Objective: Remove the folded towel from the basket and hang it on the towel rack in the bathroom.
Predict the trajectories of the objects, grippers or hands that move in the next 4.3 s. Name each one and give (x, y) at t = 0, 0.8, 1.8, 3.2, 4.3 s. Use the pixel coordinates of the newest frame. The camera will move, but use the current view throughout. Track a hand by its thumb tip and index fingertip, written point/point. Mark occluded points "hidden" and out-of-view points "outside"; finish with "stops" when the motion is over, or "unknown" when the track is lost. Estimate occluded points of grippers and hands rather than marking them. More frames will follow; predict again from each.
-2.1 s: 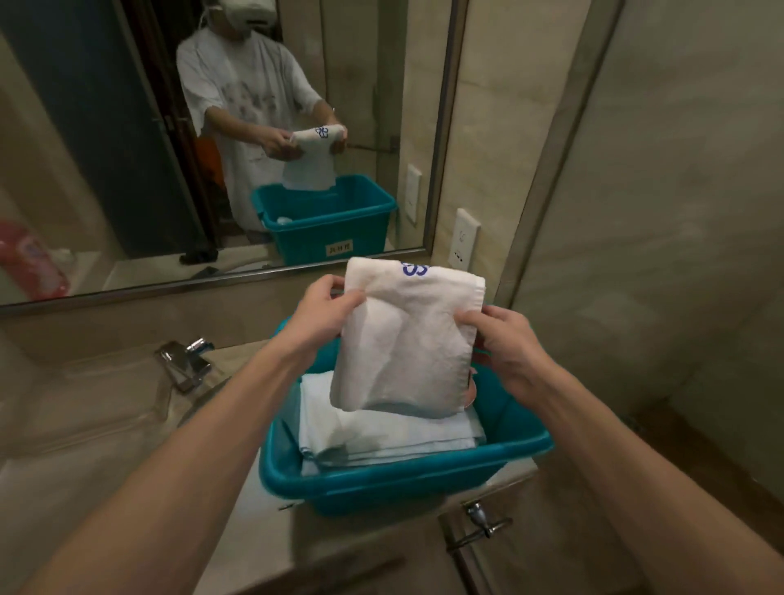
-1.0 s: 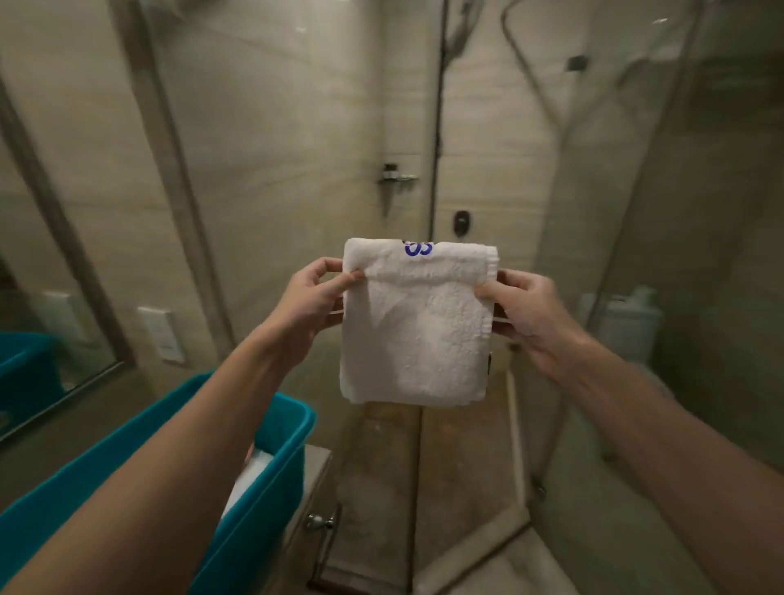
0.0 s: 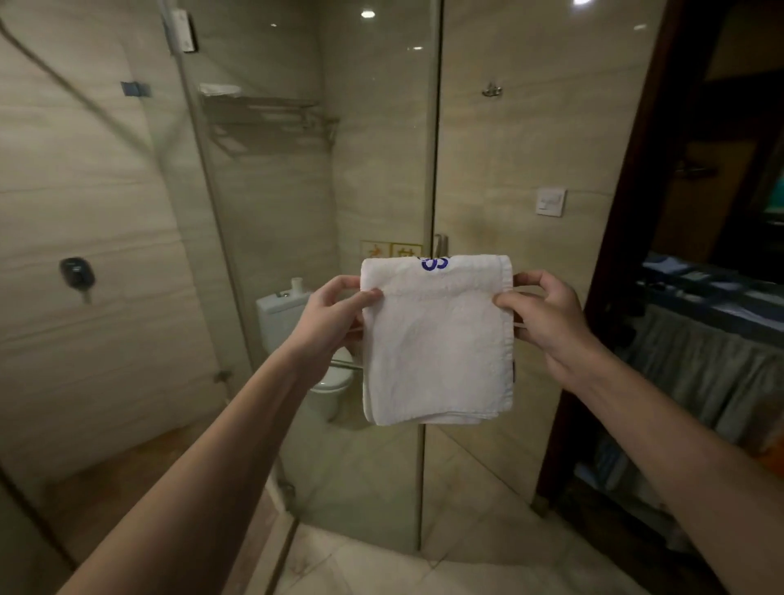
small white towel with blue logo: (437, 339) (527, 281) (488, 229) (340, 171) (244, 102)
left hand: (379, 295)/(376, 292) (493, 245)/(490, 246) (462, 216)/(461, 216) (319, 157)/(318, 155) (223, 80)/(217, 73)
right hand: (495, 300)/(505, 285) (570, 256)/(578, 247) (508, 208)/(511, 204) (352, 155)/(354, 151) (261, 92)/(261, 80)

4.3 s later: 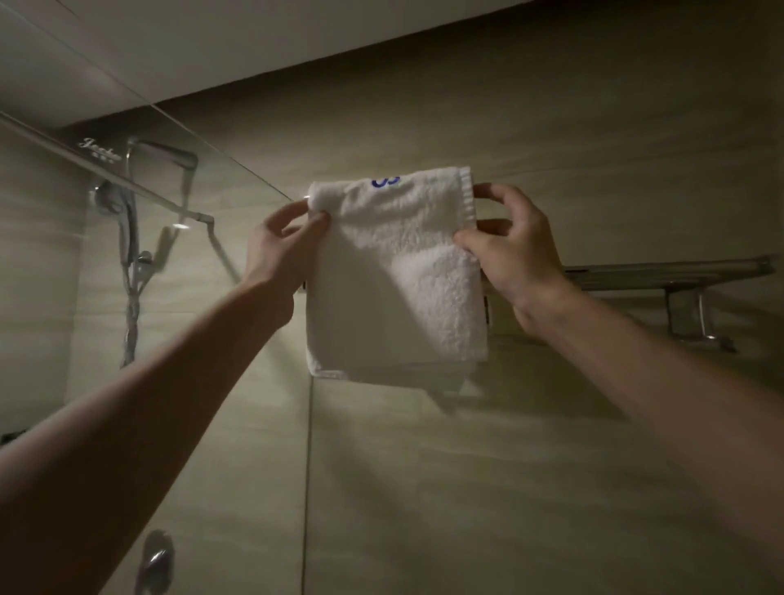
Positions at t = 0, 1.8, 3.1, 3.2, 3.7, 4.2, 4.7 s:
small white towel with blue logo: (396, 275) (398, 254) hidden hidden hidden hidden hidden
left hand: (324, 215)/(321, 200) (387, 237)/(381, 258) outside unknown
right hand: (458, 232)/(464, 189) (415, 241)/(428, 256) unknown

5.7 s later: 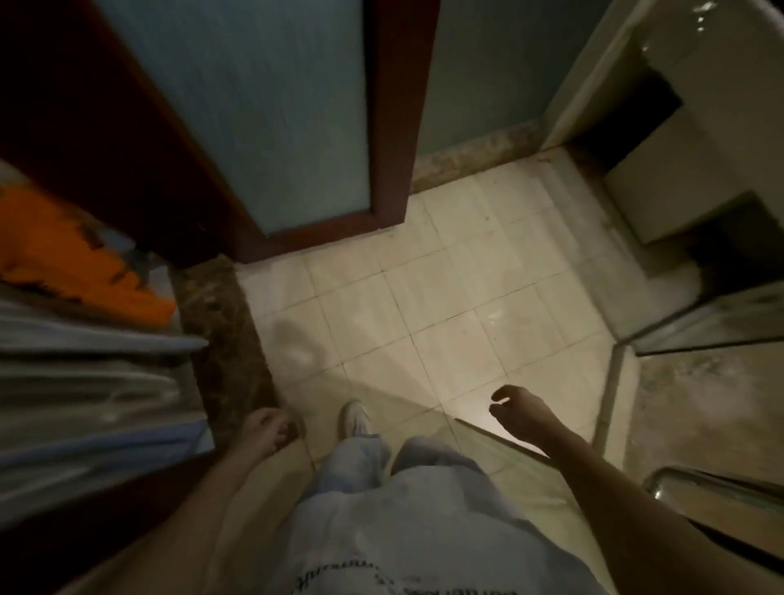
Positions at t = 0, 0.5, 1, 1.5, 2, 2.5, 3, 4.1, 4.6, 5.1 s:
left hand: (282, 416)/(288, 420) (346, 249)/(347, 255) (402, 205)/(402, 213) (525, 106)/(521, 115) (638, 29)/(633, 38) outside/(719, 4) outside outside outside outside
right hand: (493, 407)/(494, 401) (528, 384)/(529, 386) (589, 239)/(585, 245) (639, 220)/(634, 231) (679, 173)/(670, 183) outside outside outside outside outside

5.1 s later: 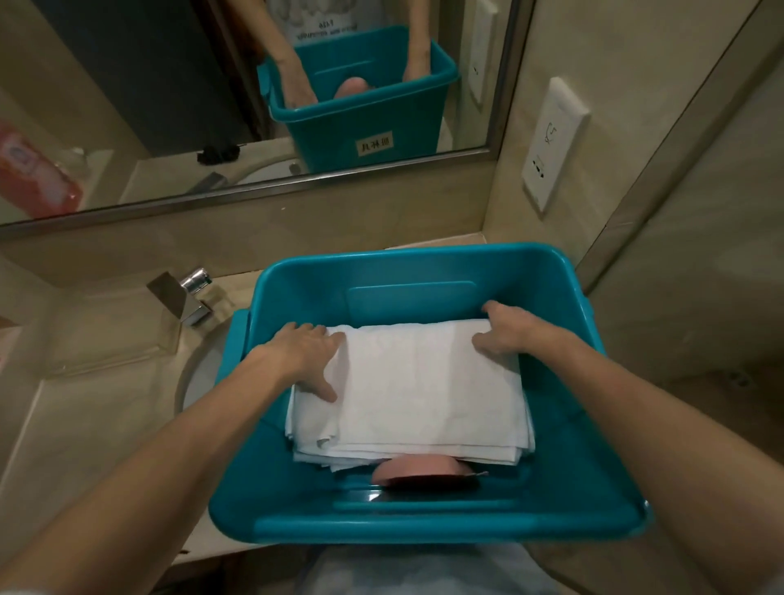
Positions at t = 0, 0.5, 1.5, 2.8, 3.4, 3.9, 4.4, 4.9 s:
large plain white folded towel: (410, 388) (414, 383) (427, 380) (434, 340) (426, 267) (435, 270) (414, 283) (441, 494)
left hand: (335, 399)/(337, 337) (333, 405)/(341, 328) (346, 375)/(303, 338) (343, 337)/(339, 332) (279, 255)/(303, 265) (325, 317)/(319, 272) (301, 280)/(299, 240) (298, 328)/(351, 264)
right hand: (478, 343)/(486, 323) (470, 348)/(489, 325) (499, 346)/(522, 344) (510, 309)/(526, 290) (531, 223)/(533, 200) (546, 224)/(548, 198) (583, 276)/(600, 219) outside

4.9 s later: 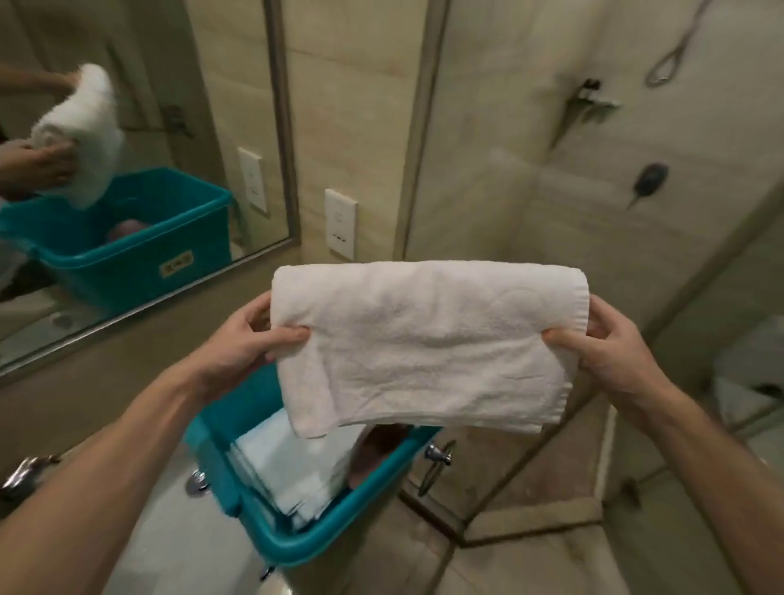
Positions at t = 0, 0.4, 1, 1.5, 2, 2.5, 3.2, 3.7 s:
large plain white folded towel: (426, 346) (660, 428) outside hidden hidden hidden hidden outside
left hand: (307, 341)/(309, 300) (496, 344)/(514, 304) outside outside unknown
right hand: (547, 340)/(549, 305) outside unknown

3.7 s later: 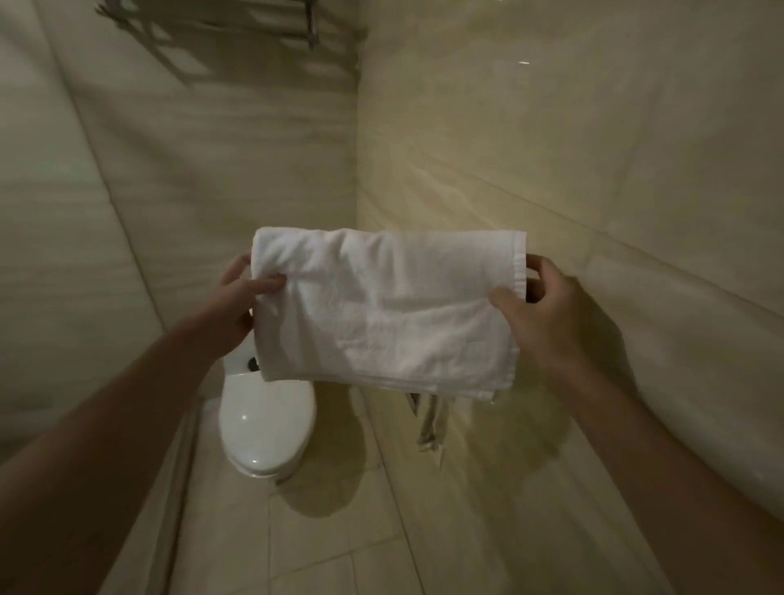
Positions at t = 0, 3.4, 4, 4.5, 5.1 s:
large plain white folded towel: (387, 310) outside outside outside hidden
left hand: (286, 284)/(275, 252) outside outside (194, 141)/(194, 133) (192, 395)/(188, 405)
right hand: (494, 279)/(511, 258) outside outside (281, 118)/(275, 109) (298, 322)/(295, 325)

